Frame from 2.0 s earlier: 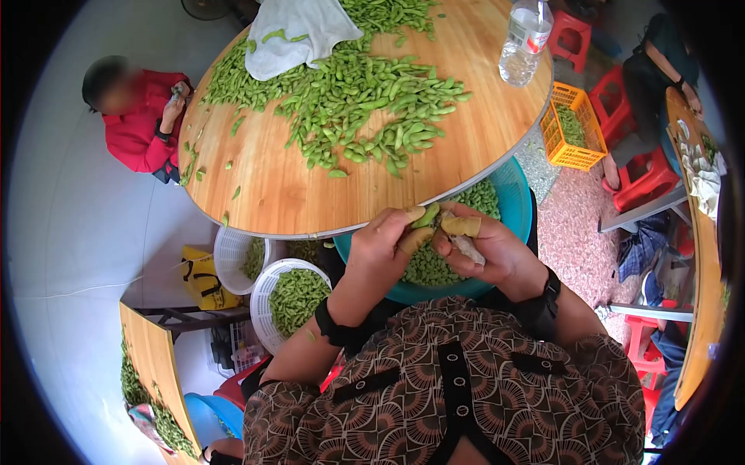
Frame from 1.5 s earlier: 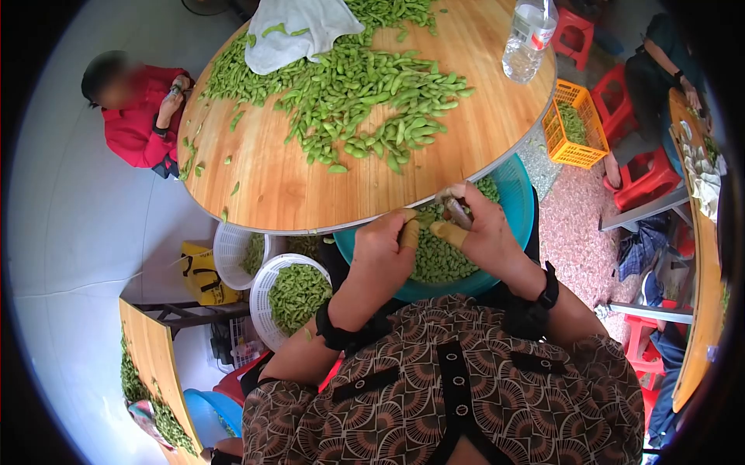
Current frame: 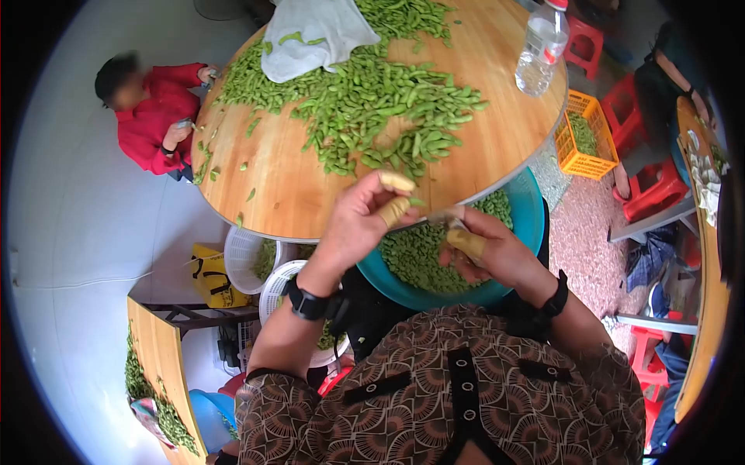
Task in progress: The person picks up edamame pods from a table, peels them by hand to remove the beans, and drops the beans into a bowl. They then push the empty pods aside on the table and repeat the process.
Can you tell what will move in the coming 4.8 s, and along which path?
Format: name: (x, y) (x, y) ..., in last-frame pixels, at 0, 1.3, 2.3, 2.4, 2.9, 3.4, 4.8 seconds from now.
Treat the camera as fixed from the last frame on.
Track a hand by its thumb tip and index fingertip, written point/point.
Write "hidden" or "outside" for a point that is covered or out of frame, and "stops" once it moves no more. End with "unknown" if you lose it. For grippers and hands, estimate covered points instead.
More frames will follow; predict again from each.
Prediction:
small metal shelling tool: (456, 228) (457, 234) (473, 223) (473, 223) (451, 238) (455, 236) (478, 253)
green edamame pod: (414, 202) (441, 232) (447, 233) (448, 233) (440, 254) hidden hidden
left hand: (406, 203)/(409, 186) (427, 258)/(438, 238) (431, 246)/(439, 233) (433, 245)/(440, 233) (433, 267)/(435, 255) (371, 162)/(376, 143) (441, 234)/(443, 214)
right hand: (452, 238)/(435, 230) (450, 233)/(442, 239) (457, 235)/(449, 231) (456, 236)/(449, 230) (446, 254)/(436, 249) (457, 242)/(446, 245) (461, 226)/(448, 228)

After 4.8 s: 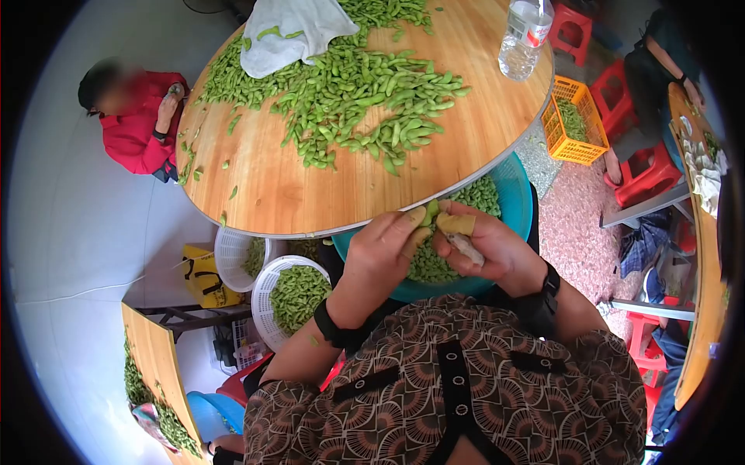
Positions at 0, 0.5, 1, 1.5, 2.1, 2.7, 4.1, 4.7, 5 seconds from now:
small metal shelling tool: (461, 243) (453, 218) (459, 215) (443, 220) (445, 222) (437, 188) (462, 209) (451, 215) (456, 214)
green edamame pod: (428, 214) (427, 213) (423, 212) (421, 243) hidden hidden hidden hidden hidden
green edamame pod: hidden hidden hidden hidden hidden (415, 176) (430, 216) (437, 233) (435, 237)
left hand: (421, 225)/(423, 204) (415, 223)/(417, 205) (418, 220)/(415, 218) (417, 257)/(412, 254) (355, 99)/(361, 93) (404, 195)/(412, 160) (420, 228)/(417, 216) (432, 243)/(429, 240) (429, 245)/(434, 244)
right hand: (442, 216)/(429, 218) (444, 227)/(432, 216) (443, 224)/(440, 201) (431, 234)/(425, 235) (441, 229)/(426, 224) (436, 193)/(418, 183) (447, 219)/(447, 200) (445, 241)/(439, 226) (450, 236)/(439, 223)

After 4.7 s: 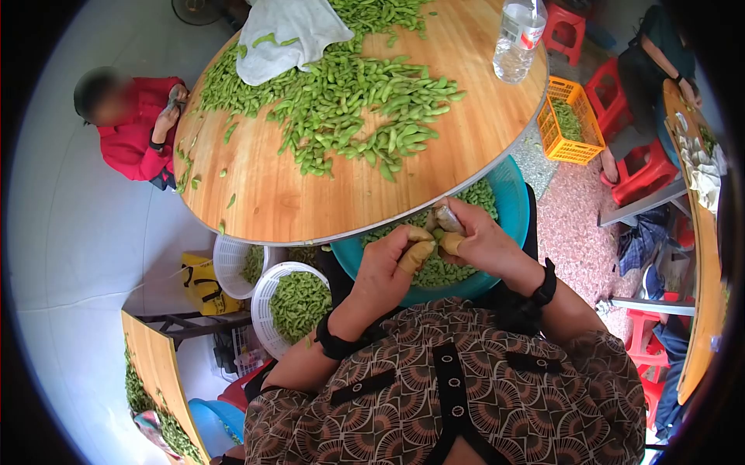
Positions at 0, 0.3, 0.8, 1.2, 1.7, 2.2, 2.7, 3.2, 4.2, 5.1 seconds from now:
small metal shelling tool: (448, 220) (453, 219) (452, 233) (451, 234) (442, 234) (447, 184) (451, 192) (464, 250) (455, 225) (453, 204)
green edamame pod: (434, 238) (433, 242) (427, 247) (427, 261) hidden hidden hidden hidden hidden hidden
green edamame pod: hidden hidden hidden hidden hidden (410, 150) (429, 180) (430, 217) (433, 229) hidden
left hand: (429, 248)/(426, 245) (427, 251)/(431, 249) (419, 256)/(419, 251) (420, 265)/(416, 261) (384, 159)/(372, 152) (396, 163)/(397, 150) (419, 197)/(427, 165) (429, 230)/(426, 208) (429, 244)/(430, 217) (385, 165)/(375, 160)
right hand: (443, 246)/(436, 231) (447, 241)/(437, 228) (433, 237)/(430, 240) (433, 251)/(430, 246) (438, 243)/(430, 244) (440, 196)/(428, 189) (448, 198)/(434, 194) (444, 224)/(427, 223) (438, 244)/(440, 228) (446, 217)/(433, 205)

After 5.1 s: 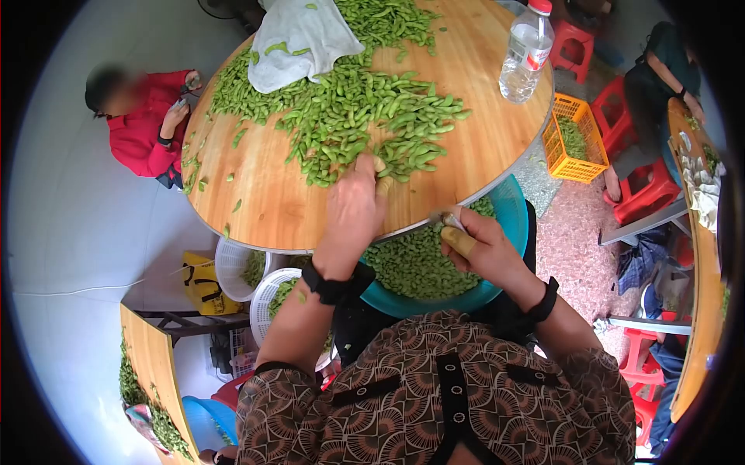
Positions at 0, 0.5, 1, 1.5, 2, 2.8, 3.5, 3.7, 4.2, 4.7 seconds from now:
small metal shelling tool: (452, 222) (443, 231) (465, 261) (458, 233) (462, 255) (453, 228) (454, 229) (459, 245) (442, 234) (459, 261)
green edamame pod: hidden (420, 225) (431, 255) (439, 237) hidden hidden hidden hidden hidden hidden
green edamame pod: hidden hidden hidden hidden hidden hidden (429, 225) (437, 252) (424, 237) hidden
left hand: (388, 181)/(379, 176) (411, 231)/(414, 220) (421, 260)/(424, 252) (429, 252)/(432, 243) (440, 237)/(421, 207) (399, 172)/(398, 164) (419, 229)/(416, 221) (425, 256)/(425, 246) (414, 252)/(413, 238) (322, 214)/(319, 203)
right hand: (445, 234)/(432, 222) (441, 242)/(434, 238) (448, 250)/(437, 253) (446, 240)/(438, 233) (453, 265)/(462, 261) (447, 241)/(447, 240) (447, 238)/(439, 220) (452, 245)/(442, 242) (434, 236)/(429, 239) (451, 271)/(450, 268)

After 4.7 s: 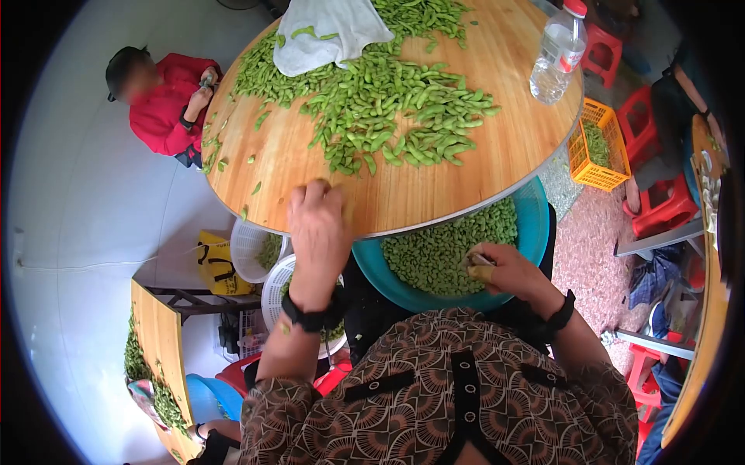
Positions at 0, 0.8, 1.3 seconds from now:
small metal shelling tool: (478, 259) (456, 213) (478, 261)
green edamame pod: hidden (433, 207) (445, 230)
left hand: (344, 202)/(342, 190) (423, 218)/(431, 198) (440, 242)/(444, 225)
right hand: (470, 270)/(469, 266) (450, 220)/(440, 217) (462, 235)/(447, 234)

